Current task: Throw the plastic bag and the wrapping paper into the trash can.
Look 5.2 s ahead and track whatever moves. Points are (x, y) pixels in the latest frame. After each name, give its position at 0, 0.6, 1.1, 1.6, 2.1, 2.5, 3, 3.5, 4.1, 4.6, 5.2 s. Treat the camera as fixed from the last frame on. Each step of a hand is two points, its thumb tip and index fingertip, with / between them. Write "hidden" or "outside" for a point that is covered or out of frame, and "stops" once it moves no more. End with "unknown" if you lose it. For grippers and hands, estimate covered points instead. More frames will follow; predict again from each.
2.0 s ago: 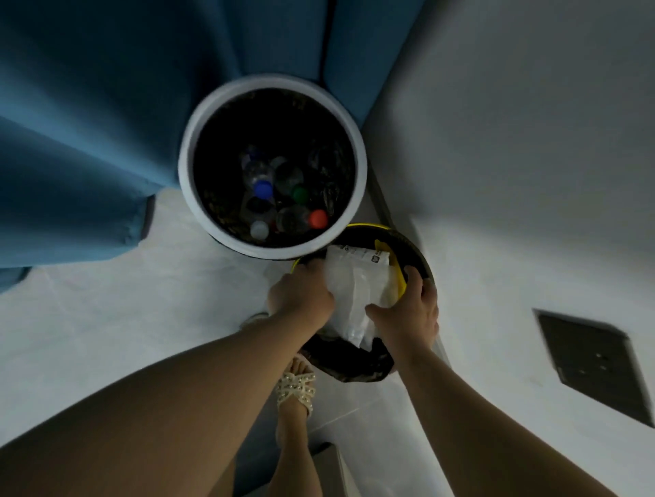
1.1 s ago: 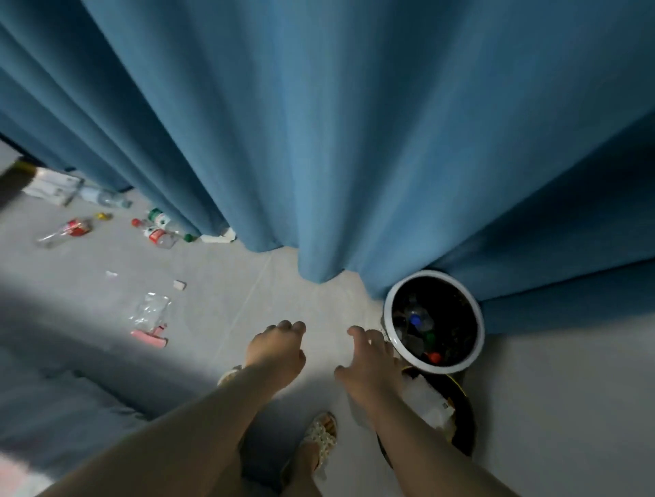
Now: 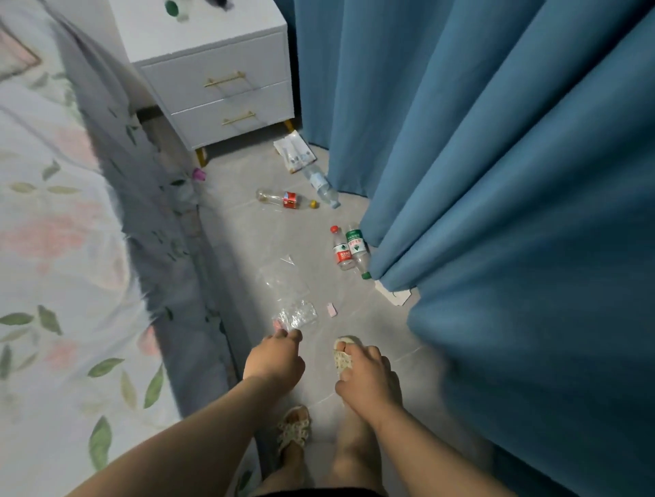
clear plastic wrapper with pink header: (295, 317) (295, 317) (295, 317) (293, 317) (307, 308) (301, 301) (291, 271) (289, 268) (277, 249) (268, 170) (320, 153)
clear zip bag: (285, 284) (285, 284) (285, 284) (285, 284) (285, 284) (285, 284) (285, 284) (287, 269) (284, 260) (276, 196) (333, 187)
left hand: (293, 352)/(300, 328) (280, 278)/(273, 268) (287, 315)/(277, 306) (297, 310)/(269, 315) (297, 306)/(284, 303) (286, 301)/(283, 304) (278, 268)/(274, 269) (283, 269)/(269, 266) (268, 247)/(265, 246) (256, 168)/(255, 165) (305, 134)/(302, 130)
right hand: (338, 374)/(344, 343) (330, 281)/(327, 265) (318, 300)/(318, 284) (311, 310)/(325, 295) (315, 306)/(319, 297) (313, 298)/(312, 296) (296, 264)/(302, 259) (297, 266)/(303, 252) (287, 245)/(292, 242) (290, 161)/(295, 156) (347, 156)/(355, 157)

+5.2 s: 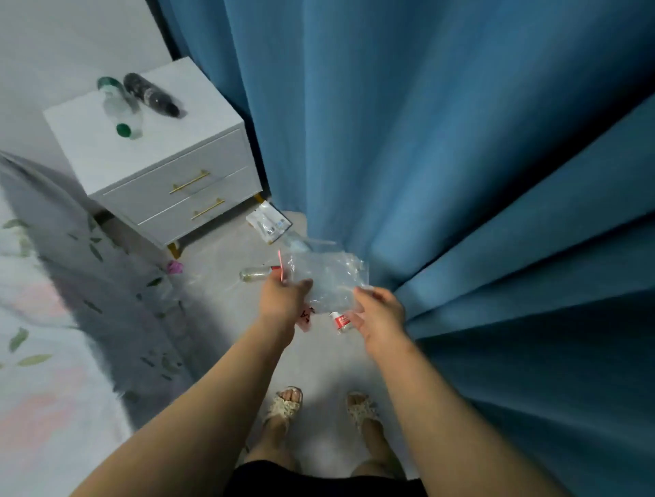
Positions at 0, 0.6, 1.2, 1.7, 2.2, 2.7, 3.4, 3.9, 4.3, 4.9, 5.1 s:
clear plastic wrapper with pink header: (321, 284) (498, 496) outside outside outside outside outside outside outside stops
clear zip bag: (327, 275) (492, 461) outside outside outside outside outside outside outside stops
left hand: (308, 281)/(303, 276) (466, 447)/(463, 428) outside outside outside outside outside outside outside outside outside
right hand: (353, 291)/(360, 287) outside outside outside outside outside outside outside outside outside outside

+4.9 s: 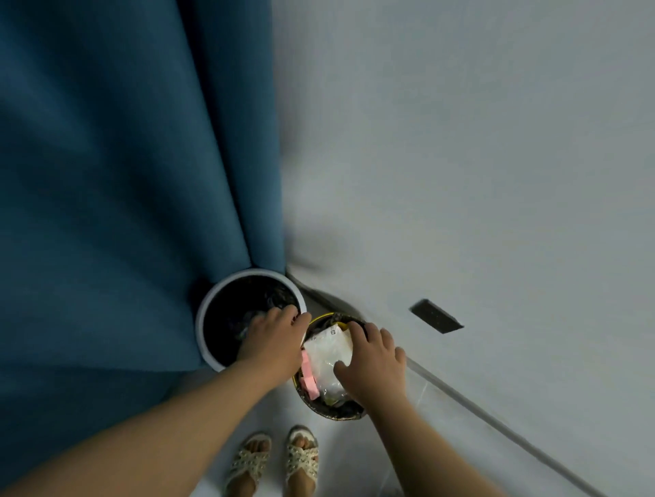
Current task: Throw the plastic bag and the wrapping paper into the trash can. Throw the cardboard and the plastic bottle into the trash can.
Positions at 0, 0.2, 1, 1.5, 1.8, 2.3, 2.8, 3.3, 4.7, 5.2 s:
left hand: (300, 340)/(308, 307) (279, 350)/(284, 313) outside unknown
right hand: (335, 354)/(348, 315) (320, 360)/(334, 313) outside unknown

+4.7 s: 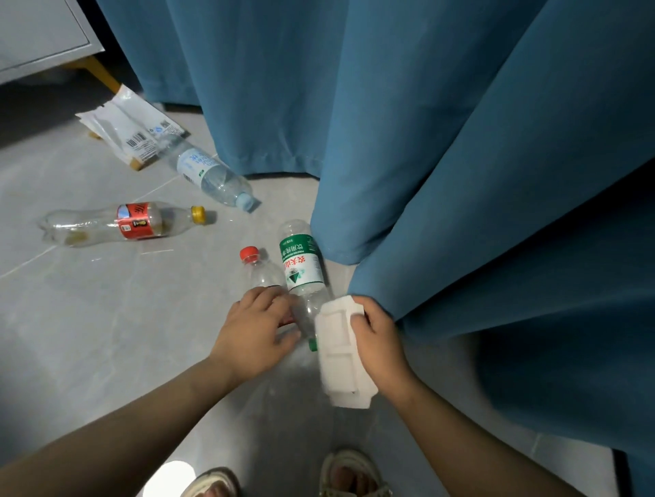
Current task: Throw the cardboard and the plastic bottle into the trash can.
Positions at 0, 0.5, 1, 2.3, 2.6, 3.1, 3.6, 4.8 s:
white cardboard tray: (344, 351) (278, 314) (67, 193) hidden hidden hidden hidden hidden
left hand: (299, 333)/(299, 301) (266, 291)/(260, 275) (67, 125)/(85, 116) unknown
right hand: (354, 316)/(341, 300) (306, 302)/(299, 290) (226, 223)/(198, 192) unknown

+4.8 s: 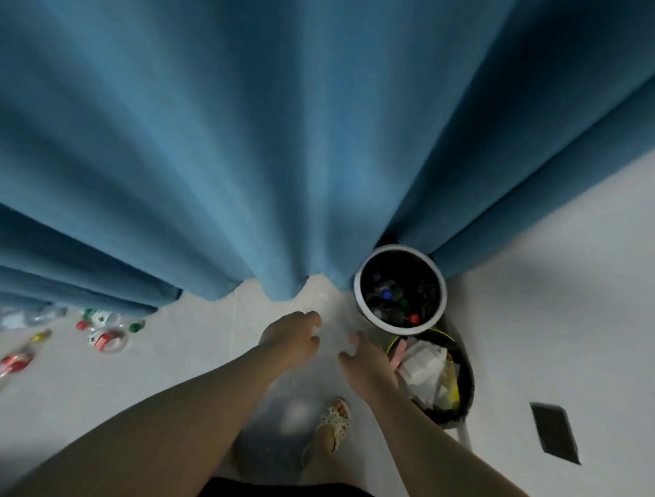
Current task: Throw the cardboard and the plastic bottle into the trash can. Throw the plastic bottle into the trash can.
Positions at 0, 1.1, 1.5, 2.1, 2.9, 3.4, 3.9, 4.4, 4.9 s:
red-capped plastic bottle: (102, 337) (102, 337) (102, 337) (102, 337) (97, 342) outside outside outside outside
green-capped plastic bottle: (111, 321) (111, 321) (111, 321) (111, 321) (109, 316) (21, 358) outside outside outside
left hand: (318, 331)/(320, 317) outside outside (46, 354)/(53, 349) (99, 333)/(88, 341) outside outside outside outside
right hand: (344, 350)/(347, 333) outside outside (75, 335)/(84, 331) (122, 333)/(131, 322) (22, 345)/(27, 336) outside outside outside

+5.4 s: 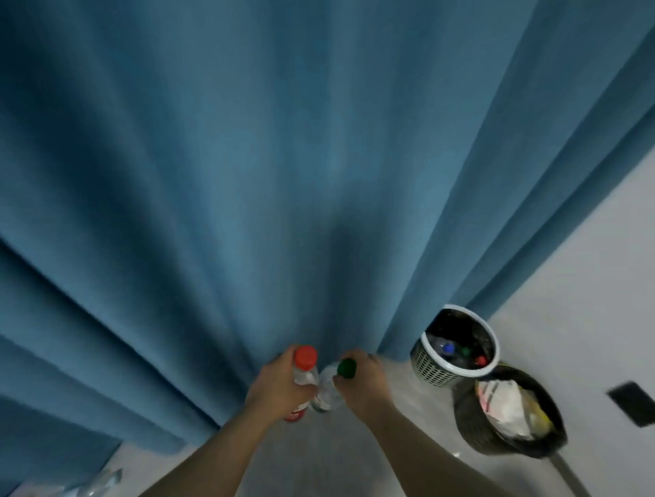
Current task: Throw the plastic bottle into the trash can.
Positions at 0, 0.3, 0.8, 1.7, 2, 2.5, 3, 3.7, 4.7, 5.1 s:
red-capped plastic bottle: (302, 383) (406, 357) (465, 324) (447, 323) (445, 335) (439, 327) (439, 327) (439, 327) hidden hidden
green-capped plastic bottle: (332, 385) (438, 369) (502, 342) (477, 332) (472, 339) (466, 339) (466, 339) (466, 339) hidden hidden
left hand: (320, 382)/(310, 348) (434, 350)/(419, 326) (488, 311)/(484, 304) (459, 317)/(454, 309) (460, 328)/(454, 319) (466, 329)/(466, 323) (493, 300)/(491, 294) (416, 360)/(405, 344) outside outside
right hand: (345, 375)/(342, 356) (454, 364)/(453, 348) (519, 339)/(521, 331) (484, 336)/(488, 332) (476, 341)/(477, 337) (476, 335)/(483, 334) (509, 313)/(513, 304) (447, 358)/(431, 337) outside outside

